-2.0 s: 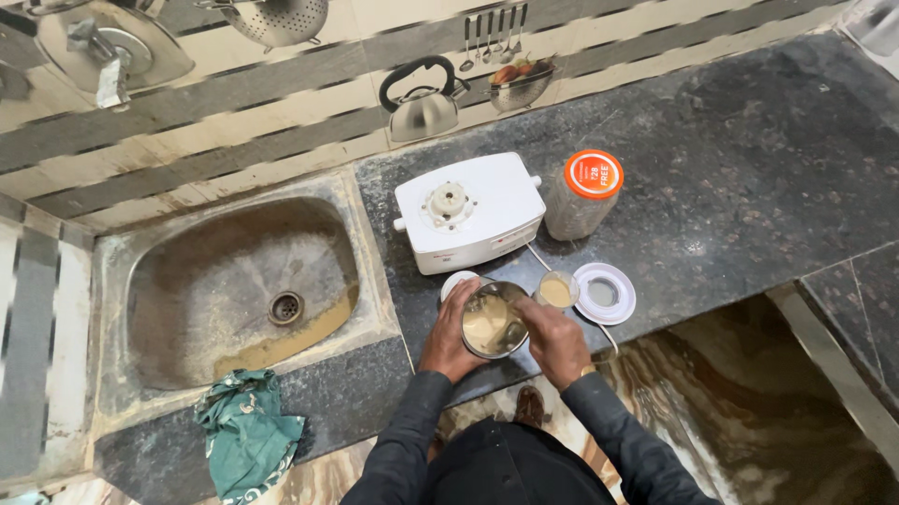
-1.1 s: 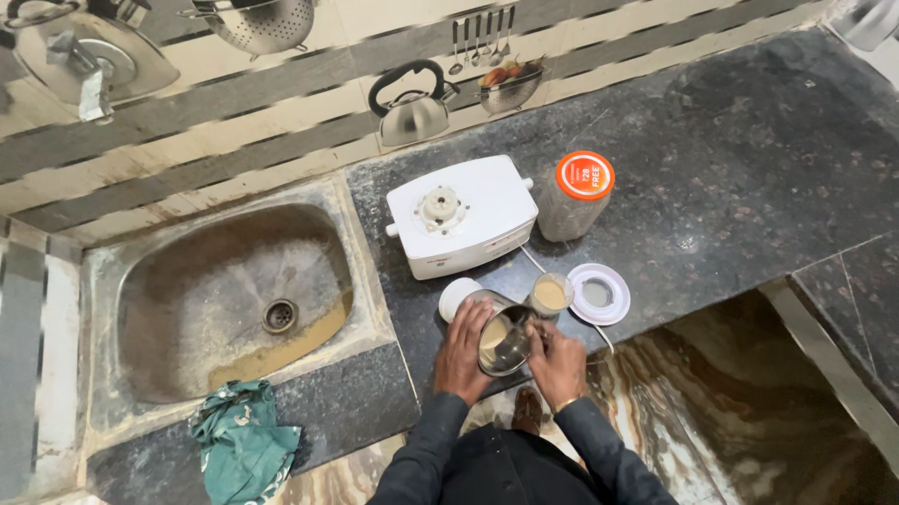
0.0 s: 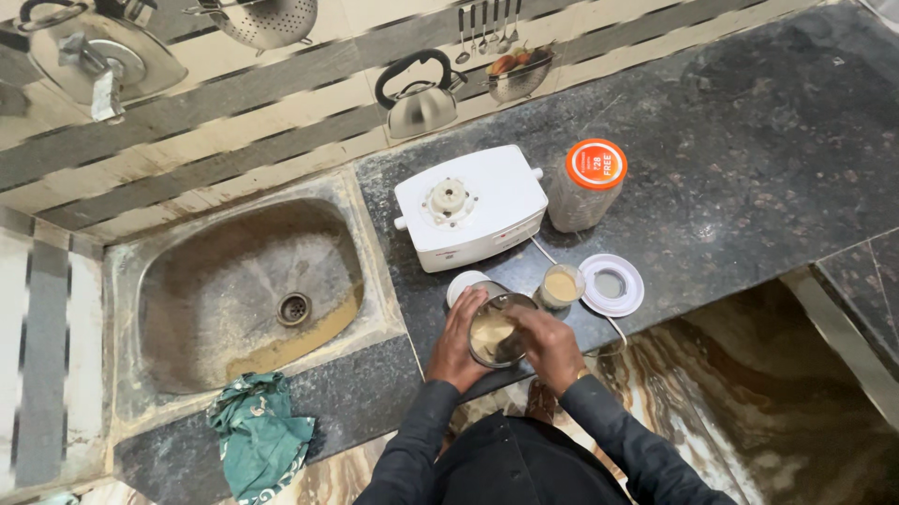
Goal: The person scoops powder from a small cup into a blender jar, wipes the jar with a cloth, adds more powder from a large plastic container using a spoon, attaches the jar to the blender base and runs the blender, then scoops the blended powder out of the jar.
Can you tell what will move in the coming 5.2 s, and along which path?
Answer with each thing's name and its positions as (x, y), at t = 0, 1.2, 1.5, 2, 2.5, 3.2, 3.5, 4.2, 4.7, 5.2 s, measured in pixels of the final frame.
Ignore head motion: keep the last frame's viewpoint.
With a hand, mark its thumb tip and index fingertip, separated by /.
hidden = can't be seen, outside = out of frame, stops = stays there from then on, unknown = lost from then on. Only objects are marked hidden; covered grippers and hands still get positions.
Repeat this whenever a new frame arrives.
small metal spoon: (506, 341) (503, 342) (504, 339) (505, 339) (509, 328) (516, 312) (502, 327) (502, 330) (500, 333) (524, 334)
left hand: (507, 359)/(483, 294) (507, 360)/(482, 292) (506, 360)/(480, 292) (507, 359)/(480, 290) (504, 363)/(485, 307) (504, 353)/(471, 284) (503, 352)/(471, 284) (499, 351)/(467, 284) (501, 351)/(468, 286) (495, 370)/(490, 319)
right hand: (525, 332)/(510, 311) (516, 328)/(504, 308) (516, 328)/(502, 311) (516, 324)/(503, 307) (525, 336)/(514, 325) (545, 333)/(531, 309) (527, 325)/(515, 306) (523, 325)/(513, 308) (529, 333)/(517, 314) (544, 354)/(533, 331)

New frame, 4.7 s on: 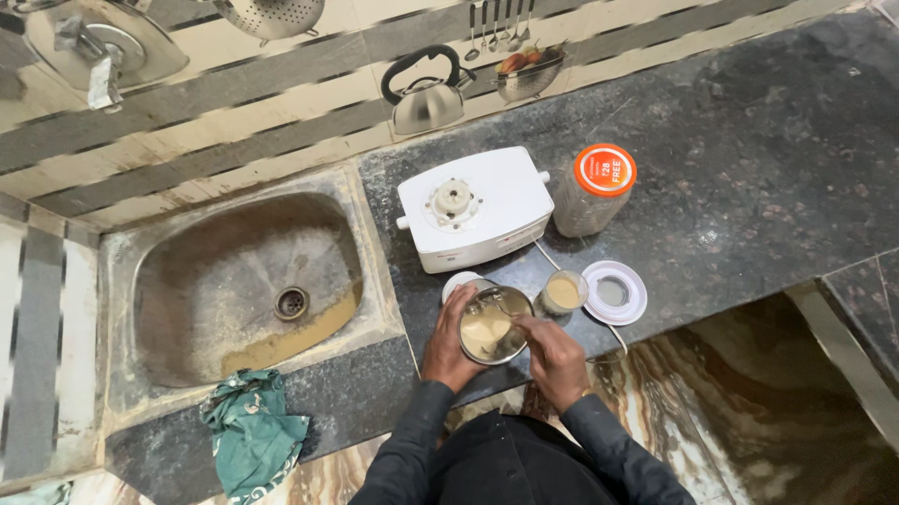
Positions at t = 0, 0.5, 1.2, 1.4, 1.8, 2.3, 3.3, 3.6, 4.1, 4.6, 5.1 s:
small metal spoon: (503, 337) (527, 339) (499, 335) stops
left hand: (503, 355)/(471, 288) (496, 373)/(493, 322) (500, 355)/(475, 290) (499, 353)/(471, 287) (499, 354)/(471, 286) (499, 357)/(479, 290) (499, 355)/(475, 286) stops
right hand: (532, 337)/(520, 318) (546, 360)/(536, 336) (515, 324)/(503, 305) (520, 324)/(509, 303) (517, 319)/(506, 301) (516, 320)/(506, 301) (500, 318)/(485, 304) (515, 322)/(504, 299) stops

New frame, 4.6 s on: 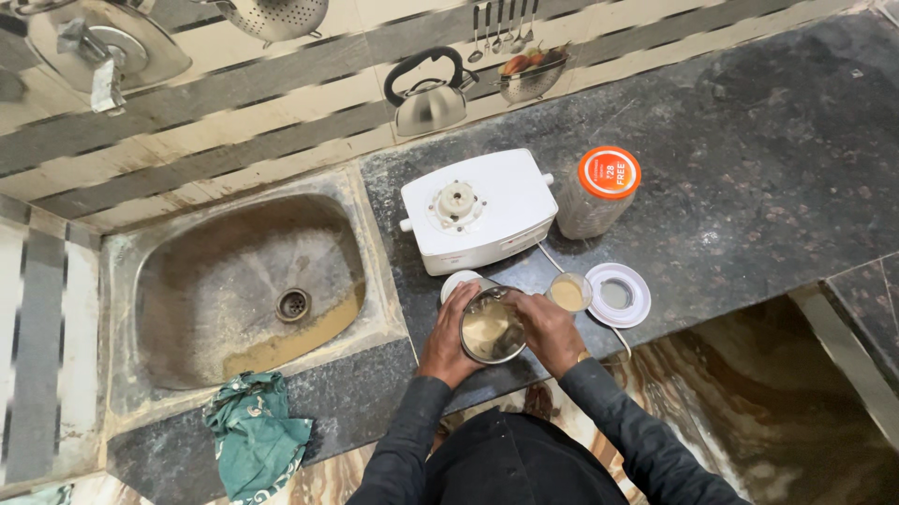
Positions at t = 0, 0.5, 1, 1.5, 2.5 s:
small metal spoon: (503, 332) (504, 331) (503, 333) (501, 336) (546, 320)
right hand: (519, 319)/(507, 297) (517, 321)/(507, 302) (515, 322)/(508, 303) (508, 318)/(497, 304) (548, 326)/(546, 310)

